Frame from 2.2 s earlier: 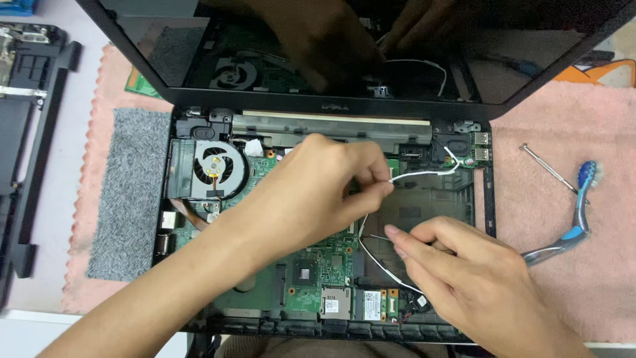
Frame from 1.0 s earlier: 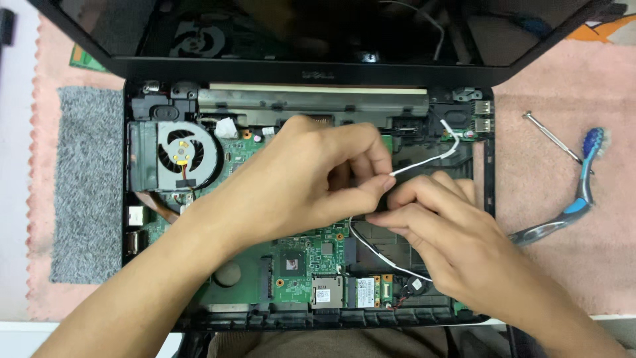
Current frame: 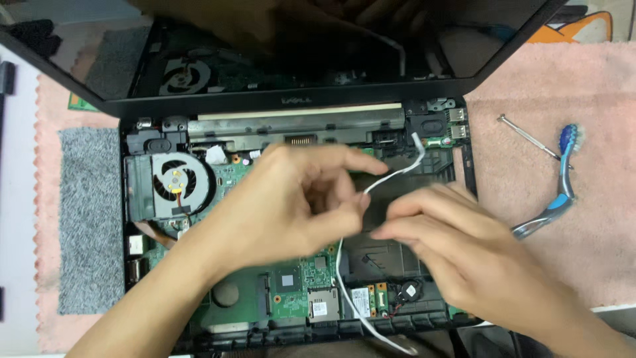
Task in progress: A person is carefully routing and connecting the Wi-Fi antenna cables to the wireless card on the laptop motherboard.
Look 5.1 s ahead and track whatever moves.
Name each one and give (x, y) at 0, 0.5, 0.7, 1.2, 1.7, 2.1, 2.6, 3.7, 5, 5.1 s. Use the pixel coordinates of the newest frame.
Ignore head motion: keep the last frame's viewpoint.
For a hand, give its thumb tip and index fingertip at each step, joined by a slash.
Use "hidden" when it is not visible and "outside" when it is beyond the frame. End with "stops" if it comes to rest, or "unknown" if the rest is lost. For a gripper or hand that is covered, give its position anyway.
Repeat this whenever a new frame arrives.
white antenna cable: (367, 191) (384, 204) (409, 188) (427, 180) (411, 184) (411, 175) (409, 174) (408, 163) (391, 170) (391, 170)
small metal precision screwdriver: (388, 234) (466, 167) (456, 164) (446, 169) (443, 183) (451, 189) (435, 185) (434, 163) (452, 166) (451, 166)
left hand: (369, 209)/(389, 179) (406, 217)/(406, 191) (421, 201)/(426, 194) (435, 197)/(444, 190) (406, 198)/(404, 220) (412, 189)/(416, 202) (412, 184)/(410, 204) (393, 176)/(402, 196) (380, 189)/(381, 197) (378, 191)/(381, 197)
right hand: (406, 235)/(377, 234) (461, 167)/(446, 157) (431, 166)/(426, 138) (446, 136)/(427, 128) (428, 160)/(410, 136) (428, 162)/(417, 147) (435, 164)/(418, 154) (433, 152)/(424, 142) (427, 143)/(417, 135) (426, 144)/(417, 136)

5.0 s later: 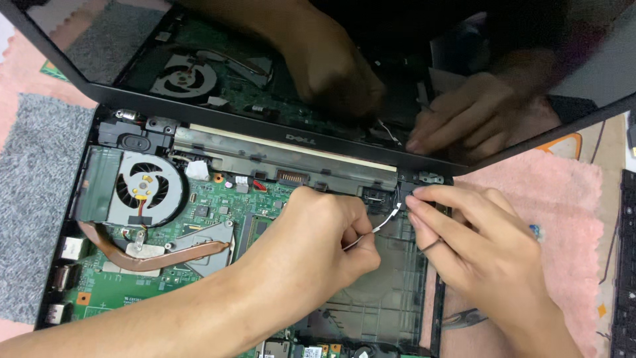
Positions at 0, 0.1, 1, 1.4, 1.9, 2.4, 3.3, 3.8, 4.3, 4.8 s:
white antenna cable: (376, 230) (376, 231) (377, 236) (383, 241) (403, 253) (402, 253) (402, 259) (397, 261) stops
small metal precision screwdriver: (435, 244) (434, 244) (428, 244) (438, 198) (458, 218) (443, 212) (407, 205) (413, 213) (409, 208) (400, 199)
left hand: (360, 246)/(360, 254) (358, 248)/(360, 256) (359, 254)/(355, 271) (363, 266)/(366, 275) (407, 274)/(396, 268) (406, 277)/(386, 278) (407, 279)/(398, 267) (401, 278)/(396, 279) (401, 276)/(385, 285) (392, 274)/(365, 288)
right hand: (416, 214)/(409, 204) (415, 215)/(409, 205) (421, 215)/(406, 202) (451, 205)/(437, 182) (445, 206)/(440, 208) (431, 206)/(420, 197) (419, 242)/(409, 212) (418, 237)/(415, 212) (413, 236)/(406, 205) (398, 237)/(396, 201)

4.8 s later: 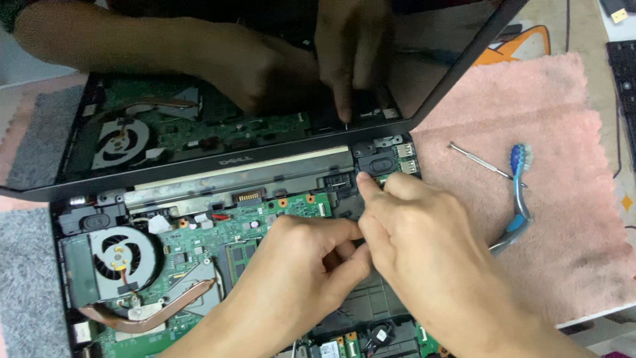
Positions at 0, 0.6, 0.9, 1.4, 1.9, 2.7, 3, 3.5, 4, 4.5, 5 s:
white antenna cable: (369, 237) (368, 238) (370, 236) (373, 237) (372, 239) (373, 226) (372, 224) (366, 223) (337, 215) (329, 206) (335, 223)
small metal precision screwdriver: (361, 172) (360, 168) (361, 167) (362, 170) (361, 171) (382, 193) (371, 197) (369, 199) (368, 199) (372, 196) (365, 227)
left hand: (370, 250)/(348, 272) (373, 250)/(368, 260) (376, 250)/(370, 259) (380, 247)/(378, 252) (376, 248)/(373, 258) (374, 248)/(362, 261) (369, 247)/(362, 257) (364, 245)/(355, 263) (315, 234)/(319, 252) (304, 224)/(298, 234) (330, 243)/(319, 264)
right hand: (370, 210)/(359, 175) (377, 201)/(361, 185) (376, 201)/(360, 177) (378, 212)/(364, 177) (375, 217)/(364, 179) (400, 221)/(384, 194) (392, 223)/(373, 200) (392, 221)/(373, 200) (385, 222)/(369, 201) (370, 201)/(365, 190) (353, 198)/(378, 223)

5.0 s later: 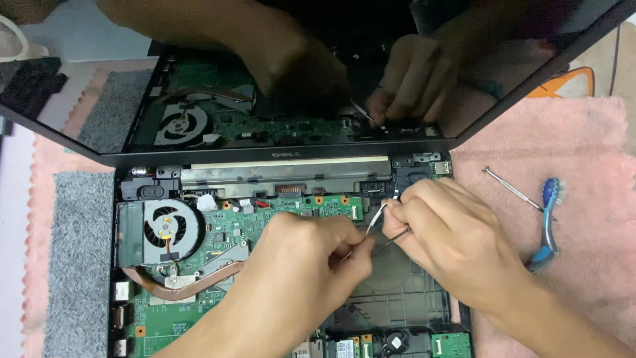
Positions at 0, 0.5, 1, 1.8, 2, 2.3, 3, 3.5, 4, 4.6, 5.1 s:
white antenna cable: (371, 227) (385, 209) (376, 209) (366, 199) (368, 200) (367, 203) (367, 213) (361, 227) (354, 245) (341, 256) (384, 262)
small metal precision screwdriver: (399, 235) (403, 236) (457, 208) (424, 212) (425, 210) (426, 208) (428, 212) (448, 206) (422, 242) (404, 235) (397, 242)
left hand: (364, 245)/(351, 263) (391, 213)/(397, 231) (367, 226)/(371, 239) (354, 207)/(358, 223) (358, 211)/(359, 221) (356, 217)/(359, 229) (364, 237)/(341, 271) (356, 247)/(331, 279) (346, 281)/(344, 267) (323, 307)/(322, 302) (415, 298)/(411, 307)
right hand: (391, 206)/(412, 232) (396, 210)/(409, 232) (426, 197)/(428, 199) (393, 201)/(401, 204) (391, 200)/(401, 203) (385, 200)/(397, 200) (403, 197)/(408, 196) (408, 193)/(416, 191) (422, 229)/(405, 207) (421, 209)/(386, 196) (392, 231)/(366, 219)

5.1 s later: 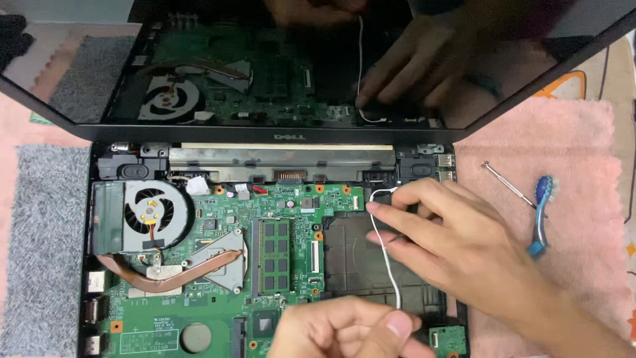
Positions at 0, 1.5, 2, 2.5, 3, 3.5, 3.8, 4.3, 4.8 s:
white antenna cable: (386, 256) (330, 238) (338, 251) (370, 208) (373, 202) stops
small metal precision screwdriver: (399, 236) (412, 227) (455, 184) (469, 198) (466, 197) (449, 198) (441, 197) (435, 193) (440, 190)
left hand: (420, 292)/(414, 302) (301, 265)/(301, 277) (321, 285)/(332, 243) (339, 273)/(363, 219) (346, 252)/(367, 211) (357, 236)/(367, 223) (354, 239)/(366, 227) (353, 253)/(370, 208) (359, 245)/(371, 208)
right hand: (393, 224)/(367, 211) (414, 212)/(395, 196) (487, 230)/(413, 170) (438, 193)/(442, 182) (444, 200)/(431, 190) (425, 190)/(406, 196) (417, 194)/(404, 195) (414, 186)/(403, 194) (419, 185)/(411, 190)

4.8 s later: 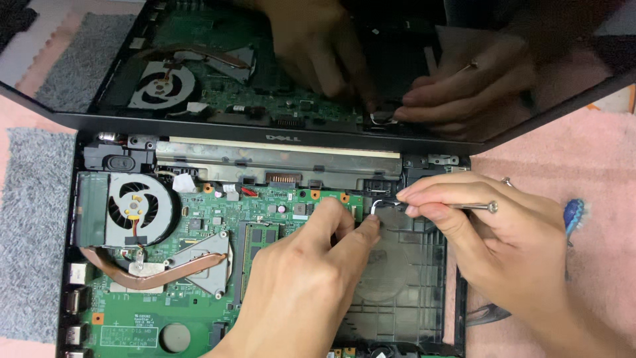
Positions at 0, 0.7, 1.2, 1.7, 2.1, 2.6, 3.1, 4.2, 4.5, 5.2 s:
white antenna cable: (374, 209) (373, 207) (373, 207) (370, 218) (375, 223) (381, 242) (385, 237) (370, 228) (377, 224) (383, 221)
left hand: (354, 253)/(370, 215) (350, 252)/(371, 216) (353, 251)/(371, 215) (360, 255)/(363, 233) (387, 269)/(384, 237) (376, 260)/(373, 263) (382, 248)/(381, 261) (365, 241)/(369, 258) (370, 234)/(373, 250) (377, 237)/(383, 244)

